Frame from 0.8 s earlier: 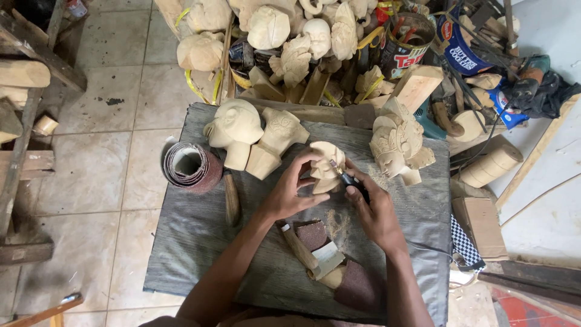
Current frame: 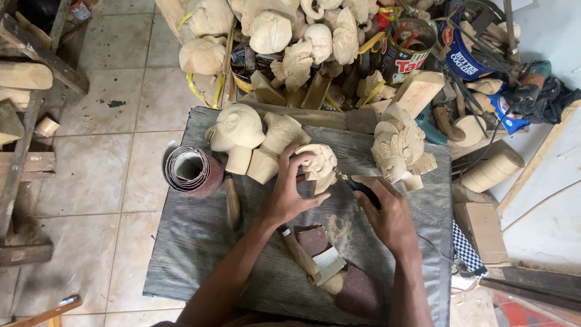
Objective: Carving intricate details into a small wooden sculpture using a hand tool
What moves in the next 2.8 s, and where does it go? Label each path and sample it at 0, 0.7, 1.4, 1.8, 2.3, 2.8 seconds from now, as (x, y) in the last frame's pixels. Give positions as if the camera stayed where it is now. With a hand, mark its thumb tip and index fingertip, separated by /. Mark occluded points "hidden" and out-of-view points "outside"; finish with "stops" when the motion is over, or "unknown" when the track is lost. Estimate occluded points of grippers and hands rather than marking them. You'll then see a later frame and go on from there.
black rotary carving tool: (362, 190) (360, 193) (357, 199) stops
right hand: (355, 192)/(354, 179) (353, 195)/(349, 186) (346, 202)/(340, 189) (344, 204)/(340, 196) (344, 201)/(338, 191) (344, 204)/(341, 187)

